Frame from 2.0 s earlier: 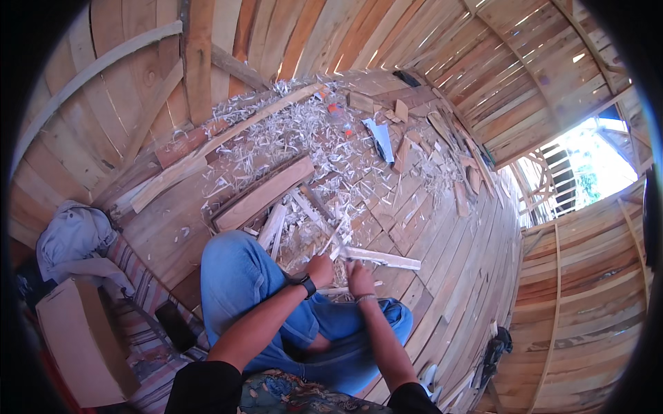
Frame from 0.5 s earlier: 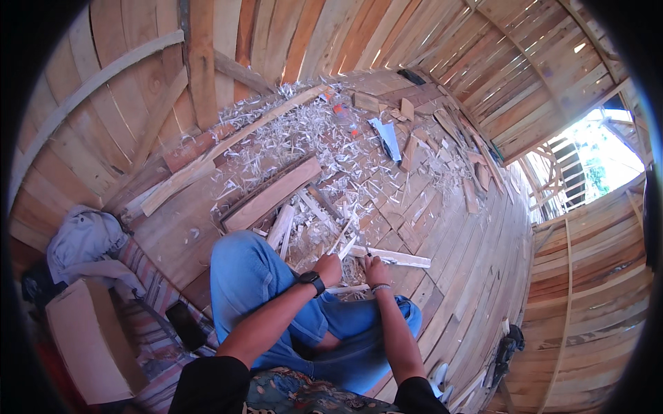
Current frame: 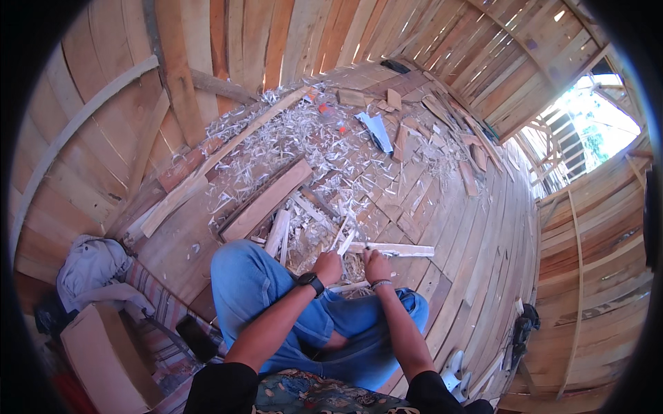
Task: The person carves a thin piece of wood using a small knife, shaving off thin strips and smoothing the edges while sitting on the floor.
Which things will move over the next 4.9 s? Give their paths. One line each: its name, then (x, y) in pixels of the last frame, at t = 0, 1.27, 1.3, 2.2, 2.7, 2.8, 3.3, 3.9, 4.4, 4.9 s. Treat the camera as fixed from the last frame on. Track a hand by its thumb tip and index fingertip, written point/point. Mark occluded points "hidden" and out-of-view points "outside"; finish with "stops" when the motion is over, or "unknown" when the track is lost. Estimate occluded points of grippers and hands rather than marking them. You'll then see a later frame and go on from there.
thin pointed pale wood piece: (343, 247) (352, 245) (352, 247) (342, 259) (331, 253) (335, 248) (340, 245) (329, 250) stops
small curved knife with black handle: (365, 241) (397, 220) (397, 220) (379, 222) (353, 238) (355, 240) (360, 234) (342, 241) stops
left hand: (339, 262)/(334, 266) (340, 250)/(349, 263) (340, 250)/(350, 264) (342, 255)/(350, 265) (335, 251)/(340, 252) (333, 251)/(337, 249) (334, 255)/(337, 258) (332, 255)/(331, 255) (332, 256)/(329, 254) (327, 254)/(325, 251)
right hand: (363, 253)/(370, 258) (383, 236)/(373, 238) (384, 236)/(374, 238) (371, 239)/(366, 243) (363, 254)/(367, 254) (359, 256)/(364, 257) (360, 254)/(364, 257) (355, 256)/(360, 256) (354, 257)/(359, 257) (349, 257)/(353, 256)

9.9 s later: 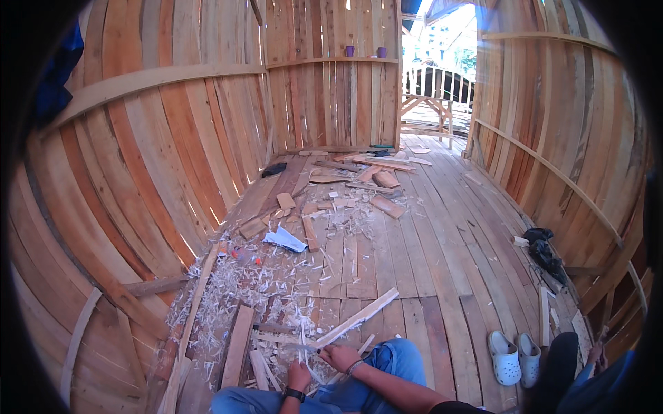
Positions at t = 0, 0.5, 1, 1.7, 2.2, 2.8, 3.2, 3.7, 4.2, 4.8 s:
thin pointed pale wood piece: (302, 355) (303, 355) (299, 357) (300, 357) (301, 354) (276, 358) (197, 386) (109, 378) (111, 325) (165, 322)
small curved knife with black handle: (307, 349) (306, 352) (306, 355) (306, 359) (306, 353) (331, 314) (437, 284) (519, 241) (472, 225) (353, 207)
left hand: (302, 362)/(302, 364) (304, 362)/(302, 365) (302, 363)/(301, 368) (303, 363)/(303, 366) (304, 360)/(306, 362) (274, 356)/(280, 357) (186, 383)/(210, 379) (94, 382)/(122, 367) (92, 323)/(126, 307) (158, 315)/(179, 315)
right hand: (320, 357)/(327, 354) (318, 358)/(326, 355) (320, 358)/(327, 356) (318, 363)/(325, 358) (317, 359)/(323, 355) (341, 331)/(333, 339) (439, 326)/(420, 332) (503, 287)/(490, 290) (474, 259)/(463, 264) (358, 219)/(354, 225)

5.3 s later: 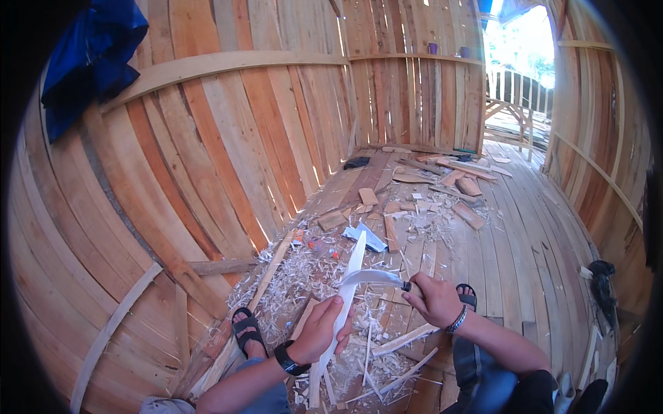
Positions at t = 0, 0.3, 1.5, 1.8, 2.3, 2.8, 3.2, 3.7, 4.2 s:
thin pointed pale wood piece: (345, 297) (338, 303) (342, 307) (349, 309) (351, 311) (347, 309) (350, 310) (351, 317) (351, 319)
small curved knife with black handle: (379, 277) (372, 283) (371, 293) (374, 286) (389, 265) (375, 290) (379, 286) (374, 296) (368, 309)
left hand: (338, 296)/(351, 313) (332, 310)/(339, 331) (339, 316)/(345, 336) (347, 321)/(348, 338) (350, 321)/(352, 337) (346, 319)/(347, 338) (350, 323)/(350, 339) (354, 328)/(354, 343) (354, 326)/(351, 344)
right hand: (405, 295)/(416, 283) (397, 300)/(408, 288) (401, 304)/(415, 296) (401, 307)/(415, 298) (405, 303)/(421, 295) (402, 309)/(418, 300) (401, 310)/(418, 302) (400, 313)/(417, 306) (399, 317)/(415, 307)

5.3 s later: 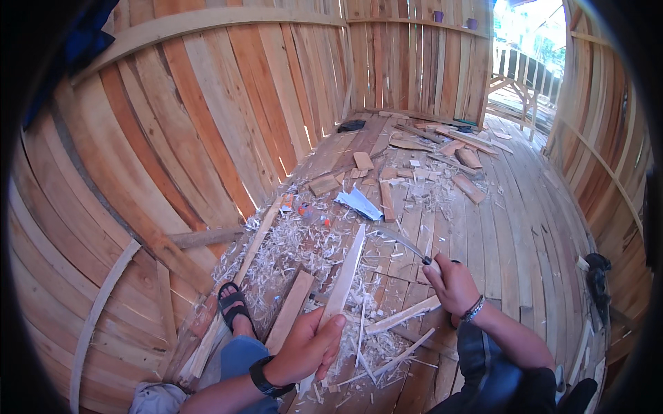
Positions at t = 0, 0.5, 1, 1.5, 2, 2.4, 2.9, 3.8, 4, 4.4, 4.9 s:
thin pointed pale wood piece: (338, 296) (340, 311) (348, 304) (349, 303) (349, 305) (349, 306) (353, 309) (348, 312) (345, 310) (343, 309) (341, 303)
small curved knife with black handle: (404, 242) (387, 264) (382, 267) (384, 275) (378, 289) (369, 285) (362, 296) (361, 294) (365, 290) (355, 305) (363, 286)
left hand: (339, 316)/(343, 328) (336, 314)/(351, 322) (340, 312)/(360, 324) (341, 316)/(360, 327) (339, 314)/(360, 328) (341, 310)/(362, 326) (347, 312)/(366, 328) (351, 327)/(354, 324) (348, 326)/(351, 324) (344, 321)/(345, 325) (342, 317)/(347, 319)
right hand: (422, 272)/(435, 271) (413, 297)/(422, 285) (409, 296)/(423, 284) (411, 300)/(428, 291) (409, 302)/(424, 291) (402, 308)/(419, 299) (396, 312)/(415, 300) (392, 318)/(411, 305) (393, 315)/(410, 302) (391, 318)/(407, 304) (390, 312)/(407, 299)

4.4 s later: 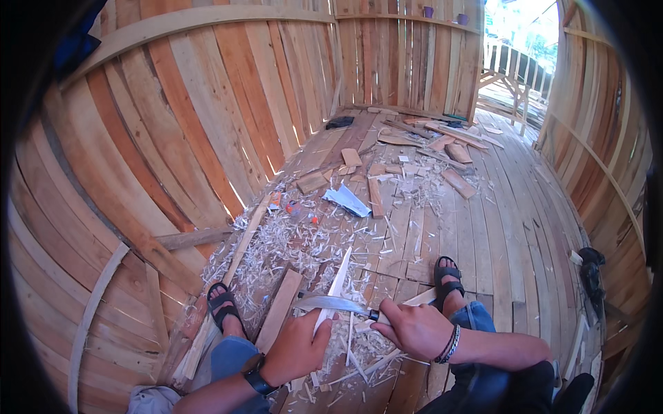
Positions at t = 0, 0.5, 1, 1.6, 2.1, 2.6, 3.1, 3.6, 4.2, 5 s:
thin pointed pale wood piece: (328, 309) (326, 303) (327, 303) (331, 306) (332, 307) (335, 307) (336, 307) (335, 309) (334, 304) (324, 292)
small curved knife with black handle: (341, 304) (349, 285) (353, 274) (355, 282) (357, 272) (359, 278) (366, 274) (360, 286) (369, 263) (398, 241)
left hand: (329, 321)/(331, 325) (327, 317)/(333, 319) (328, 317)/(334, 316) (330, 321)/(335, 325) (332, 322)/(337, 327) (334, 322)/(335, 331) (333, 323)/(334, 332) (336, 323)/(331, 312) (338, 322)/(332, 307) (327, 322)/(314, 296)
right hand: (378, 318)/(395, 304) (377, 312)/(395, 298) (380, 306)/(398, 295) (379, 307)/(396, 295) (380, 302)/(397, 294) (381, 304)/(400, 294) (389, 298)/(408, 291) (390, 308)/(407, 299) (391, 302)/(409, 293) (415, 269)/(427, 266)

